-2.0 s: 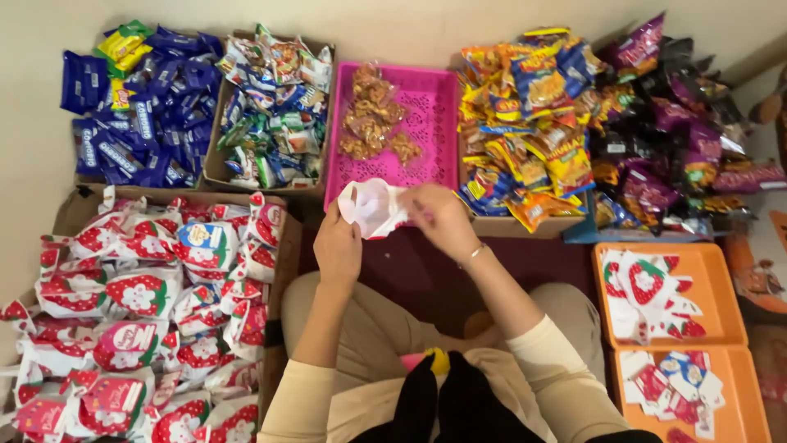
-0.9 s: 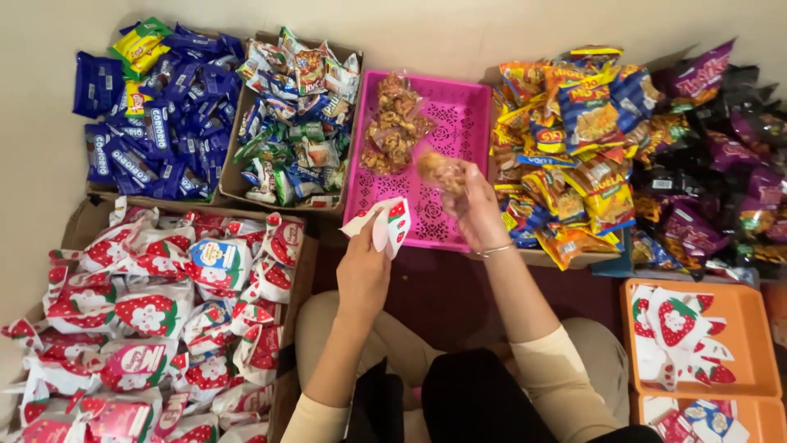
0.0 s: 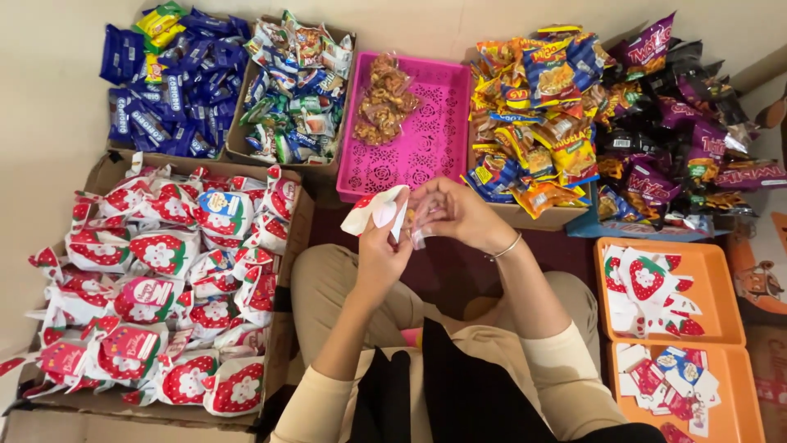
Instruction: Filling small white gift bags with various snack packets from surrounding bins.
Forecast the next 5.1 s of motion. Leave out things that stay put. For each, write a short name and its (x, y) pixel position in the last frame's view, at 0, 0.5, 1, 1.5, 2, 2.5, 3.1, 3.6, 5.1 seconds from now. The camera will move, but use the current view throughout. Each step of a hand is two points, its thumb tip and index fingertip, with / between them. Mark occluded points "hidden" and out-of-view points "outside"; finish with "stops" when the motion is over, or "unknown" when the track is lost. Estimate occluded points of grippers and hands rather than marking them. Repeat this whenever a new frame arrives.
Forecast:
white strawberry-print gift bag: (379, 212) (388, 223) (388, 220) (341, 204) (286, 186) (279, 181) (283, 184) (289, 185) (357, 224)
clear packet of brown snacks: (428, 215) (415, 221) (403, 226) (339, 209) (283, 182) (273, 175) (278, 180) hidden hidden
green and white snack packet: hidden hidden hidden hidden hidden hidden (310, 95) (313, 166) (358, 237)
left hand: (405, 239)/(405, 194) (406, 252)/(410, 210) (389, 244)/(389, 202) (334, 226)/(316, 183) (286, 218)/(259, 185) (282, 210)/(253, 176) (282, 215)/(258, 180) (304, 211)/(283, 171) (349, 245)/(344, 208)
right hand: (419, 234)/(411, 194) (407, 236)/(415, 227) (422, 227)/(415, 224) (385, 173)/(379, 165) (324, 142)/(311, 136) (327, 137)/(311, 124) (313, 108)/(322, 90) (332, 163)/(314, 145) (358, 230)/(370, 220)

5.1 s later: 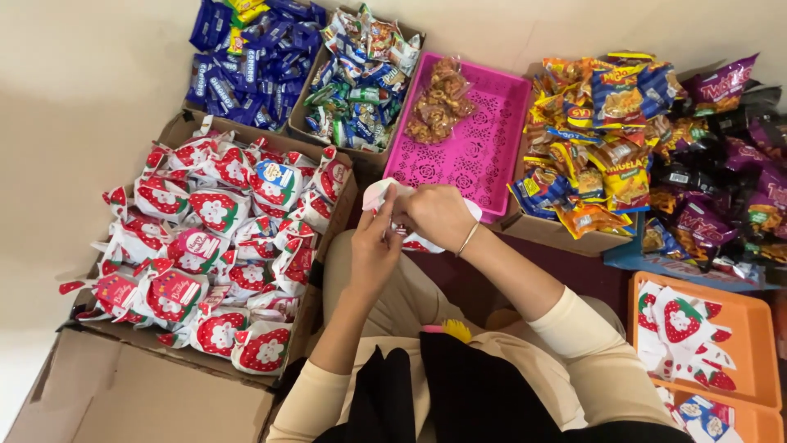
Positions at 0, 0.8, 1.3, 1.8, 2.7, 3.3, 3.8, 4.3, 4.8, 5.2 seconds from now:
white strawberry-print gift bag: (400, 215) (377, 205) (282, 169) (279, 153) (374, 164) (509, 213) (522, 233) (545, 248) (542, 270) (573, 285)
green and white snack packet: (398, 228) (382, 209) (278, 178) (275, 160) (363, 172) hidden hidden hidden hidden hidden
blue cookie packet: hidden hidden hidden (289, 110) (426, 117) (529, 226) (554, 244) (584, 277) (572, 256) (585, 273)
left hand: (388, 234)/(392, 197) (370, 225)/(367, 183) (283, 201)/(257, 157) (277, 186)/(258, 145) (357, 193)/(351, 152) (488, 242)/(518, 212) (506, 252)/(531, 230) (543, 280)/(580, 258) (545, 259)/(570, 254) (551, 282)/(581, 281)
right hand: (399, 221)/(413, 214) (394, 216)/(391, 202) (332, 120)/(326, 108) (308, 122)/(304, 120) (446, 136)/(444, 127) (531, 240)/(517, 237) (553, 258)/(552, 255) (577, 289)/(559, 286) (555, 281)/(576, 257) (618, 288)/(617, 283)

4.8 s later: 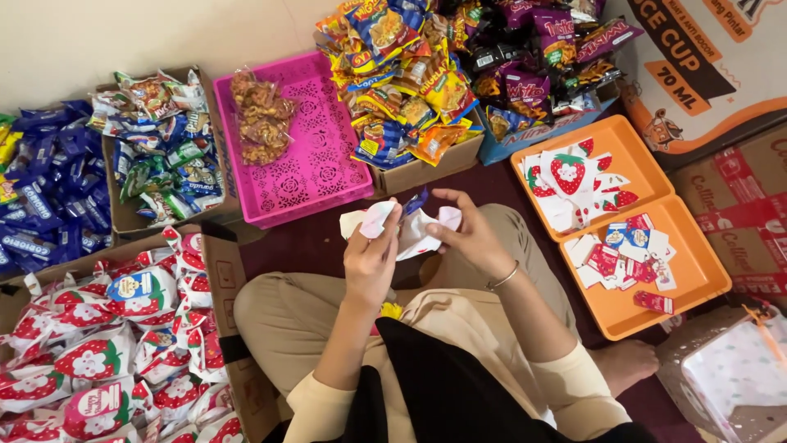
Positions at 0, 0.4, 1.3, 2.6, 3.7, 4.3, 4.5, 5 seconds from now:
white strawberry-print gift bag: (403, 230) (436, 226) (455, 249) (458, 255) (473, 259) (460, 234) (460, 234) (494, 233)
blue cookie packet: (416, 203) (434, 211) (461, 254) (452, 259) (473, 255) (462, 236) (462, 231) (478, 228)
left hand: (391, 223)/(401, 208) (418, 234)/(436, 219) (465, 273)/(461, 247) (441, 260)/(456, 249) (453, 236)/(458, 217) (453, 234)/(484, 206) (448, 230)/(479, 204) (448, 206)/(471, 195)
right hand: (427, 228)/(435, 194) (471, 204)/(467, 200) (497, 219)/(494, 217) (495, 235)/(492, 231) (512, 233)/(509, 226) (466, 256)/(463, 264) (461, 257)/(460, 262) (540, 222)/(531, 216)

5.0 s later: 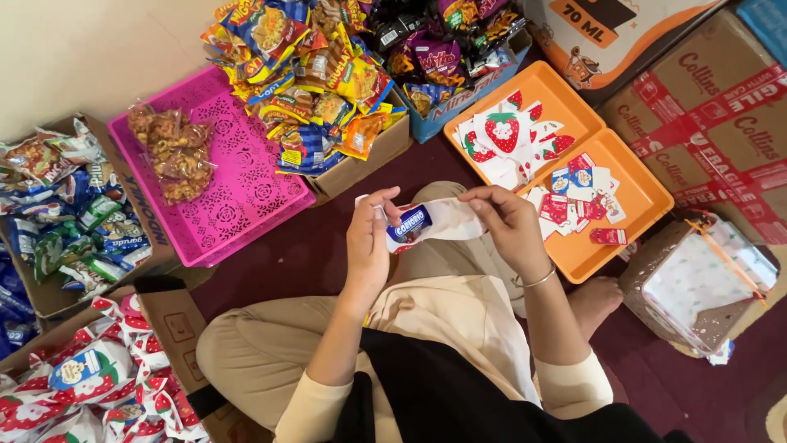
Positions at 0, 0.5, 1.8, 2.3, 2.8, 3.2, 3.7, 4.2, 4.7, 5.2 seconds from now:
white strawberry-print gift bag: (428, 224) (450, 229) (453, 233) (458, 221) (449, 221) (432, 223) (409, 232) (393, 236) (391, 242) (390, 250)
blue cookie packet: (409, 224) (443, 227) (444, 228) (452, 217) (441, 218) (424, 220) (400, 230) (378, 242) hidden hidden
red and white gift tag: hidden hidden (572, 217) (575, 216) (565, 211) (567, 189) (519, 188) (472, 217) (469, 266) (457, 220)
left hand: (374, 209)/(395, 192) (434, 216)/(457, 218) (425, 209)/(433, 228) (428, 197)/(438, 222) (418, 198)/(427, 223) (396, 200)/(409, 225) (371, 214)/(387, 236) (358, 233)/(369, 237) (372, 237)/(374, 242) (367, 236)/(377, 231)
right hand: (471, 201)/(462, 196) (451, 229)/(457, 208) (563, 235)/(566, 235) (556, 232)/(558, 230) (565, 219)/(572, 215) (577, 197)/(578, 181) (537, 185)/(549, 188) (469, 209)/(462, 192) (460, 222)/(464, 219) (477, 212)/(478, 192)

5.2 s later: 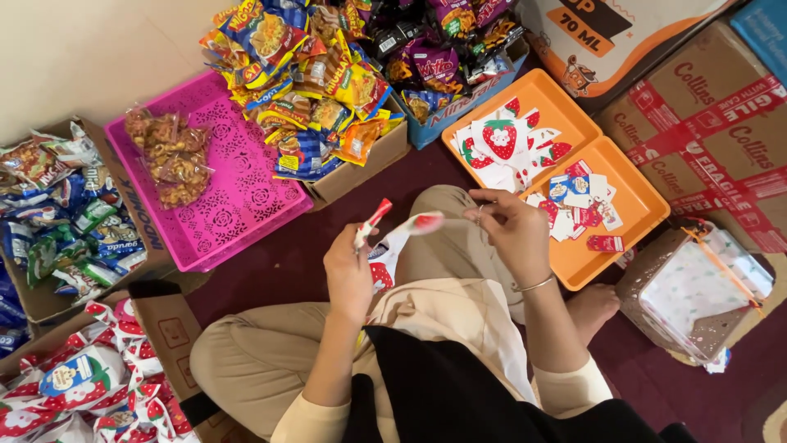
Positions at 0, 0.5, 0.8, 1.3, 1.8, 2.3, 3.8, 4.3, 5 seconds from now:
white strawberry-print gift bag: (385, 252) (390, 257) (390, 251) (397, 266) (400, 284) (391, 256) (380, 256) (383, 259) (322, 272)
red and white gift tag: (453, 223) (439, 209) (419, 200) (401, 218) (400, 225) (441, 225) (463, 224) (422, 233) (358, 246)
left hand: (363, 238)/(373, 233) (371, 237)/(385, 230) (371, 241)/(381, 230) (403, 246)/(387, 212) (417, 262)/(416, 251) (398, 255)/(396, 238) (386, 252)/(387, 232) (388, 253)/(391, 236) (310, 257)/(304, 247)
right hand: (472, 215)/(473, 195) (434, 223)/(438, 191) (418, 223)/(422, 190) (418, 239)/(399, 209) (399, 245)/(404, 219) (438, 231)/(437, 205) (443, 223)/(446, 219) (430, 234)/(430, 215) (396, 221)/(391, 214)

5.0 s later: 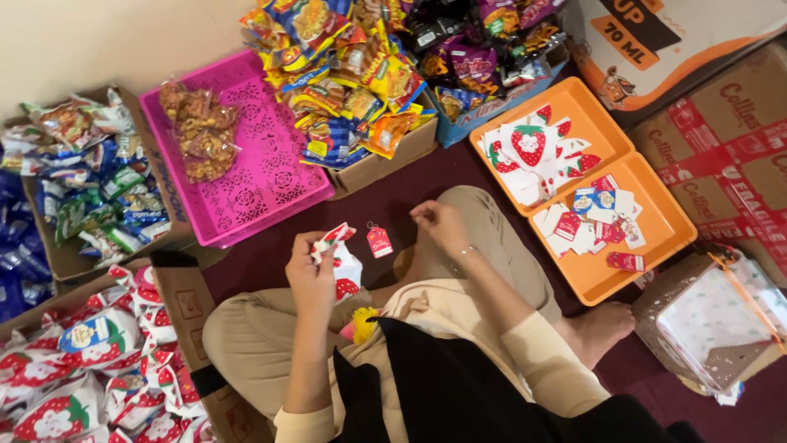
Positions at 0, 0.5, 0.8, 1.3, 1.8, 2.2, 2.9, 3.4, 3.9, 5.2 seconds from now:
white strawberry-print gift bag: (341, 263) (303, 275) (300, 276) (308, 272) (327, 269) (340, 265) (347, 259) (350, 257) (366, 265) (370, 251)
red and white gift tag: (379, 241) (377, 244) (374, 242) (369, 236) (357, 214) (372, 217) (369, 223) (348, 285) (369, 250) (377, 231)
left hand: (330, 248)/(326, 237) (286, 257)/(282, 251) (283, 259)/(281, 254) (293, 258)/(289, 250) (313, 252)/(311, 242) (328, 251)/(326, 237) (344, 243)/(343, 231) (350, 242)/(348, 229) (385, 252)/(378, 239) (369, 262)/(361, 224)
right hand: (416, 220)/(412, 213) (378, 235)/(376, 227) (374, 232)/(378, 222) (369, 219)/(371, 217) (375, 214)/(369, 191) (390, 207)/(384, 190) (390, 222)/(386, 200) (373, 258)/(366, 267) (374, 240)/(377, 226) (394, 199)/(402, 205)

